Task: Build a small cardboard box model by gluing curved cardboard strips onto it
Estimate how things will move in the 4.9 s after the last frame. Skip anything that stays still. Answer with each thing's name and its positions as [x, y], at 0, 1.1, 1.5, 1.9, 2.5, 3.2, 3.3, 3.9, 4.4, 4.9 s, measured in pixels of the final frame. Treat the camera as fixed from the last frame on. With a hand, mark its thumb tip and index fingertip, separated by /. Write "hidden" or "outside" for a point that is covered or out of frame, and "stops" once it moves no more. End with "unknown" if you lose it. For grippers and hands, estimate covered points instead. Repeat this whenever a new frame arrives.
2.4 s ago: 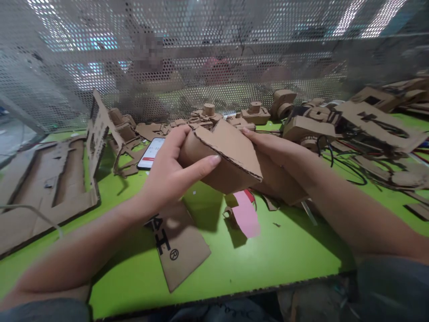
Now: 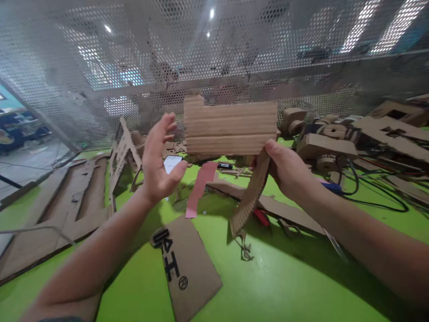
cardboard box model with curved strip: [231, 132] [236, 179] [234, 177] [233, 177] [232, 176] [230, 179] stops
left hand: [189, 167]/[171, 114] [234, 202]/[233, 152] [235, 199]/[230, 150] [235, 195]/[232, 154] [234, 184]/[229, 151] [230, 184]/[236, 163] [230, 182]/[237, 163] [230, 185]/[235, 161] [230, 185]/[235, 166] [231, 186]/[235, 168]

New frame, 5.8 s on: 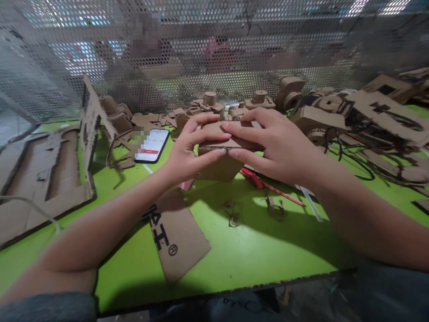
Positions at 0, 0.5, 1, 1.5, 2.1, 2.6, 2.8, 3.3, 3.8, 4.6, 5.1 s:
cardboard box model with curved strip: [221, 150] [221, 150] [221, 149] [230, 149] [228, 153] [228, 151] [227, 151] [227, 150] [226, 150] [221, 152] [219, 163]
left hand: [224, 156]/[229, 139] [224, 155]/[229, 137] [224, 155]/[228, 138] [221, 174]/[228, 143] [227, 182]/[229, 131] [227, 182]/[230, 123] [230, 178]/[232, 124] [229, 173]/[229, 126] [231, 175]/[234, 128] [226, 162]/[222, 126] [221, 158]/[225, 139]
right hand: [229, 150]/[216, 129] [230, 151]/[217, 127] [230, 149]/[218, 130] [230, 171]/[229, 123] [227, 169]/[226, 134] [232, 165]/[222, 123] [227, 165]/[217, 127] [226, 164]/[217, 122] [225, 163]/[211, 125] [225, 160]/[220, 131] [232, 153]/[214, 133]

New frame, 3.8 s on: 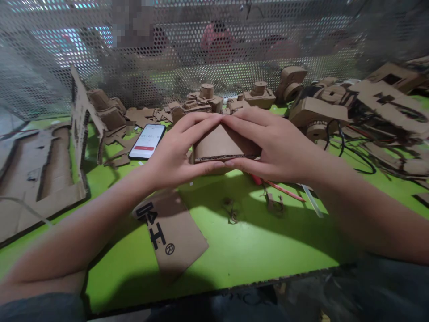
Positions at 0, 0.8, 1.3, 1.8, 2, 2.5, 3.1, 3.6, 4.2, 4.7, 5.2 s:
cardboard box model with curved strip: [223, 146] [218, 147] [216, 160] stops
left hand: [228, 172]/[231, 121] [223, 159]/[219, 120] [218, 154]/[222, 133] [220, 150]/[222, 135] [221, 150]/[222, 135] [221, 149]/[222, 136] [222, 151]/[222, 138] [222, 149]/[222, 139] [222, 147]/[221, 139] [222, 147]/[221, 139] [215, 143]/[223, 136]
right hand: [222, 159]/[207, 119] [222, 156]/[217, 125] [229, 149]/[210, 127] [227, 148]/[209, 131] [228, 148]/[209, 132] [227, 147]/[209, 132] [233, 150]/[210, 137] [231, 147]/[210, 136] [225, 140]/[207, 134] [218, 143]/[222, 136] [216, 140]/[223, 140]

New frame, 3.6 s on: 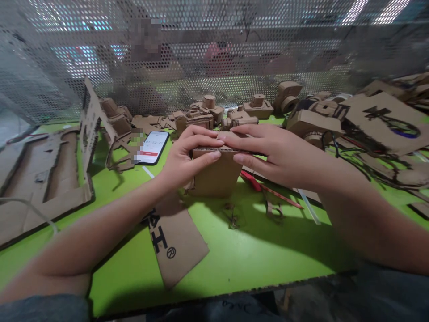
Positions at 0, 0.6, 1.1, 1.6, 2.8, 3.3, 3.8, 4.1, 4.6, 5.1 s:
cardboard box model with curved strip: [217, 167] [216, 167] [216, 167] [216, 167] [224, 164] [226, 163] [223, 161] [223, 160] [223, 161] [220, 164]
left hand: [223, 156]/[224, 147] [224, 154]/[223, 147] [223, 154]/[222, 147] [218, 151]/[225, 144] [219, 177]/[218, 155] [217, 196]/[218, 130] [218, 195]/[219, 133] [218, 192]/[216, 130] [217, 197]/[221, 131] [222, 199]/[227, 135]
right hand: [232, 154]/[212, 144] [226, 148]/[210, 141] [219, 151]/[223, 144] [218, 147]/[224, 148] [234, 153]/[223, 135] [229, 179]/[233, 167] [221, 178]/[227, 170] [220, 177]/[226, 167] [217, 177]/[223, 168] [213, 183]/[213, 174]

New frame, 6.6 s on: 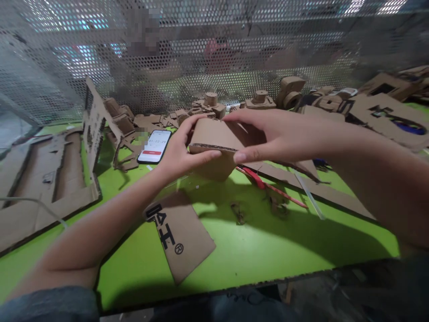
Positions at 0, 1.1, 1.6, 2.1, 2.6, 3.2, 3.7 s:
cardboard box model with curved strip: [217, 145] [215, 150] [212, 154] [214, 155] [213, 155] [214, 146] [221, 139]
blue hot glue gun: [320, 163] [320, 163] [320, 163] [320, 163] [320, 163] [320, 163] [291, 153]
left hand: [223, 162]/[212, 119] [212, 143]/[212, 132] [211, 142]/[211, 135] [215, 144]/[211, 137] [215, 143]/[209, 138] [210, 144]/[205, 117] [213, 161]/[205, 119]
right hand: [223, 160]/[219, 135] [226, 142]/[215, 127] [217, 139]/[202, 131] [212, 144]/[200, 133] [211, 142]/[201, 138] [297, 171]/[281, 167] [303, 159]/[293, 150]

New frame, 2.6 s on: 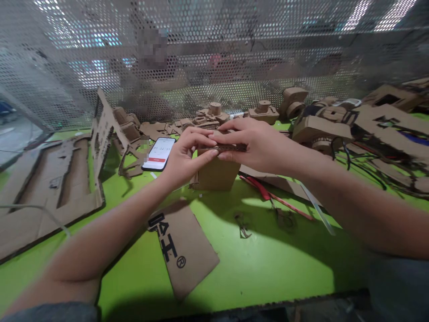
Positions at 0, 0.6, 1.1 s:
cardboard box model with curved strip: [217, 165] [219, 156] [226, 150]
left hand: [220, 154]/[213, 149] [215, 155]/[210, 128] [217, 171]/[210, 130]
right hand: [215, 152]/[206, 148] [303, 183]/[285, 178] [308, 170]/[297, 160]

